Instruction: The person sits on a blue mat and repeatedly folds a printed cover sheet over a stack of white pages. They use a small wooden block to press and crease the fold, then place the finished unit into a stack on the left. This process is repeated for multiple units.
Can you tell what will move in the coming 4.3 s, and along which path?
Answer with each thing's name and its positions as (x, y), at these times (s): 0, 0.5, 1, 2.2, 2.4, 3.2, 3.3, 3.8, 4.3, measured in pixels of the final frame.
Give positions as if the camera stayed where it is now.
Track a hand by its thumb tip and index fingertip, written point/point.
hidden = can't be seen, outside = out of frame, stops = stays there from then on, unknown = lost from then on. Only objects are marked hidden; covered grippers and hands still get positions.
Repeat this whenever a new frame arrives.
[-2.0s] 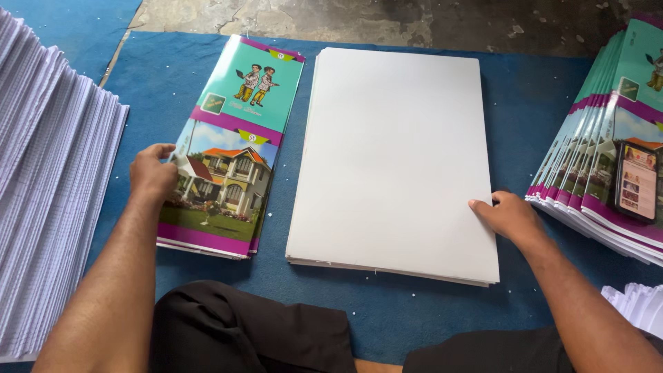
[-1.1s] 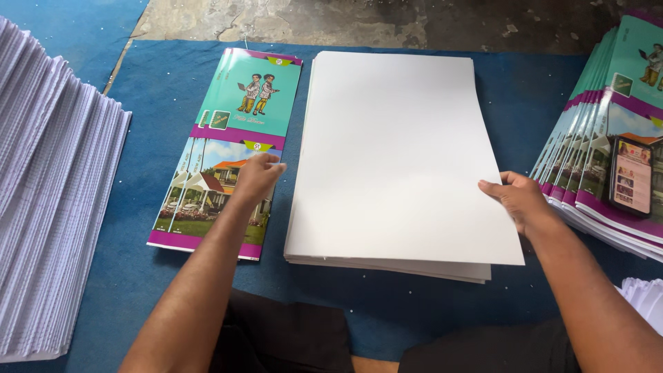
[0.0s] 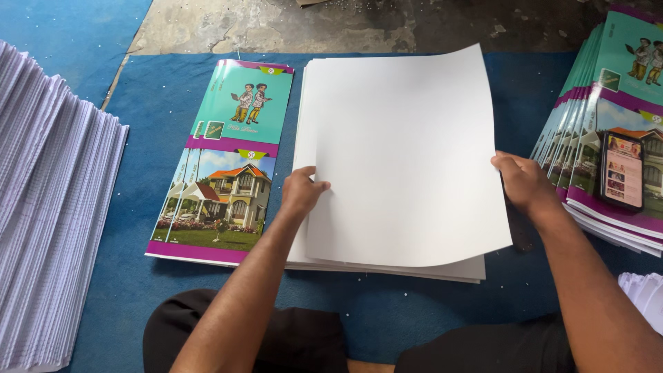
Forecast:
printed cover sheet: (405, 157) (406, 160) (412, 159) (379, 139) (379, 139) (379, 144) stops
left hand: (329, 184)/(311, 168) (349, 193)/(330, 183) (342, 191)/(352, 170) (351, 161)/(352, 174) (348, 160)/(349, 174) (341, 174)/(326, 165) (340, 172)/(326, 164) (341, 174)/(327, 164) (335, 165)/(341, 149)
right hand: (498, 159)/(491, 159) (461, 160)/(468, 146) (428, 182)/(431, 148) (379, 151)/(391, 122) (384, 143)/(397, 116) (379, 155)/(392, 127) stops

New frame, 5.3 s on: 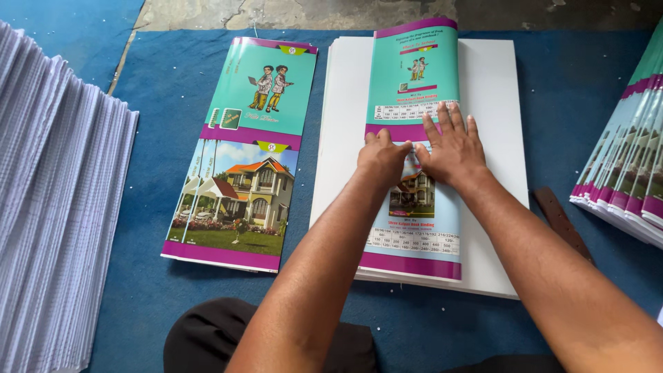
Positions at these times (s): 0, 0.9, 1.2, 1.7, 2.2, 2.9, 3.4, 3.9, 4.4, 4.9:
small dark wooden block: (560, 222) (560, 222) (560, 222) (560, 222) (558, 197) (554, 163) (470, 166) (451, 179) (452, 179) (454, 125)
left hand: (400, 180)/(410, 146) (406, 192)/(405, 149) (404, 193)/(405, 148) (396, 201)/(401, 155) (395, 203)/(400, 155) (398, 199)/(398, 149) (396, 194)/(398, 149) (397, 196)/(398, 151) (400, 191)/(400, 150) (398, 188)/(399, 150)
right hand: (417, 147)/(425, 113) (426, 145)/(433, 120) (487, 151)/(499, 127) (549, 188)/(556, 169) (538, 196)/(549, 193) (553, 163)/(552, 154) (467, 163)/(450, 146) (451, 183)/(444, 165) (462, 184)/(438, 167) (450, 131)/(435, 120)

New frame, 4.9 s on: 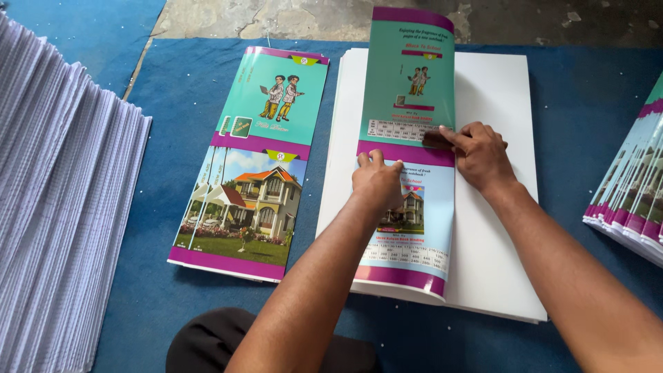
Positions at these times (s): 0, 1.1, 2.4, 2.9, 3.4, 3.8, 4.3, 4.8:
small dark wooden block: (456, 142) (459, 61) (455, 94) (452, 130) (453, 156) (453, 174) (453, 188) (451, 213)
left hand: (397, 202)/(400, 163) (400, 199)/(400, 157) (400, 200)/(403, 157) (403, 209)/(404, 161) (398, 197)/(408, 177) (399, 196)/(411, 179) (405, 222)/(410, 179) (406, 214)/(410, 176)
right hand: (454, 146)/(439, 134) (463, 71)/(466, 48) (453, 102)/(450, 80) (453, 139)/(446, 116) (453, 164)/(444, 140) (454, 183)/(443, 158) (454, 196)/(442, 172) (456, 220)/(437, 196)

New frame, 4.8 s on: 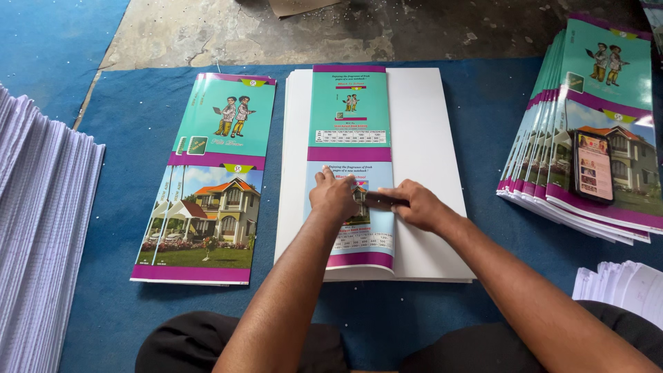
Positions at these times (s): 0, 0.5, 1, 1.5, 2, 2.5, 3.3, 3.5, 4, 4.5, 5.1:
printed cover sheet: (350, 165) (351, 164) (350, 165) (350, 165) (349, 164) (348, 162) (345, 160) (339, 158) (311, 158) (283, 165) (260, 159)
small dark wooden block: (390, 203) (392, 238) (395, 265) (396, 264) (448, 206) (477, 197) (470, 185) stops
left hand: (353, 209)/(353, 177) (354, 211)/(354, 176) (353, 213)/(353, 177) (351, 211)/(353, 177) (350, 212)/(351, 175) (351, 209)/(349, 171) (395, 212)/(364, 173) (385, 207)/(355, 171) (352, 197)/(326, 182) (313, 198)/(290, 178) (268, 187)/(263, 194)
right hand: (395, 210)/(378, 191) (401, 243)/(377, 229) (410, 265)/(380, 259) (412, 264)/(385, 260) (453, 209)/(441, 187) (482, 201)/(486, 184) (448, 200)/(458, 193) stops

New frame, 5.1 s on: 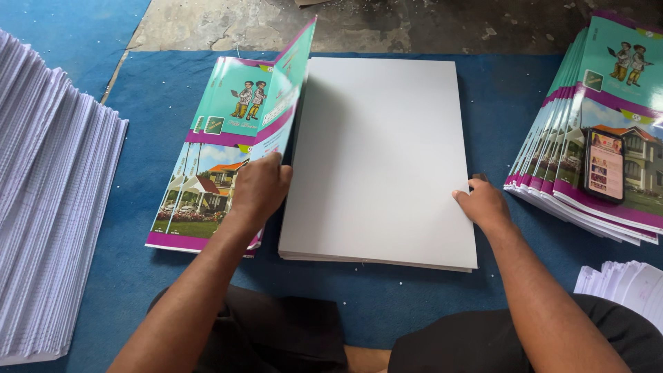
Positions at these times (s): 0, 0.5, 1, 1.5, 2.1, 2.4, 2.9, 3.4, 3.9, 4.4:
printed cover sheet: (276, 137) (244, 123) (236, 127) (231, 145) stops
printed cover sheet: (380, 157) (380, 157) (380, 157) (380, 157) (380, 157) (383, 154) (384, 153) (386, 148) (392, 153) (405, 155)
left hand: (282, 164)/(277, 172) (226, 143)/(227, 137) (184, 149)/(191, 142) (173, 174)/(171, 158) (205, 168)/(195, 157) (273, 174)/(268, 166) (298, 191)/(288, 178) (292, 181)/(286, 179) (305, 187)/(298, 178) (325, 187)/(316, 178)
right hand: (455, 193)/(468, 185) (455, 195)/(469, 185) (454, 194)/(469, 184) (458, 191)/(467, 188) (459, 192)/(472, 196) (459, 191)/(471, 187) (459, 190)/(477, 182) (469, 173)/(469, 168) (475, 180)/(486, 165) (484, 152)/(486, 143)

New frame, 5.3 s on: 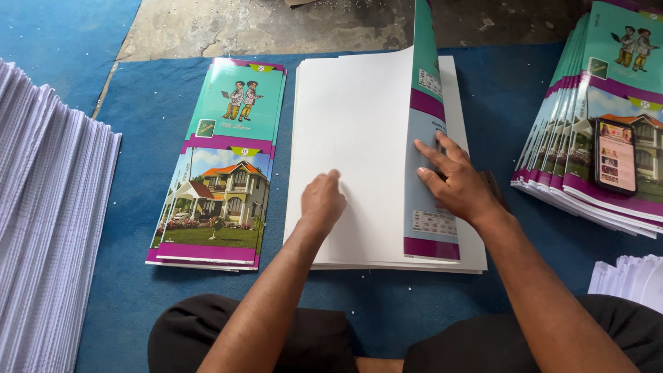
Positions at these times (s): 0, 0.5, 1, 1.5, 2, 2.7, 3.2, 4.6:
printed cover sheet: (409, 153) (405, 141) (384, 136) (383, 137) (383, 139) (381, 140) (381, 141) (376, 148)
left hand: (336, 191)/(338, 177) (356, 165)/(357, 174) (355, 158)/(352, 170) (352, 158)/(349, 169) (347, 175)/(325, 162) (337, 173)/(324, 159) (342, 175)/(323, 158) (353, 183)/(362, 147)
right hand: (421, 173)/(417, 145) (388, 178)/(389, 156) (368, 176)/(366, 159) (374, 148)/(390, 115) (371, 154)/(386, 120) (367, 156)/(383, 123) (367, 156)/(383, 123) (375, 152)/(384, 119)

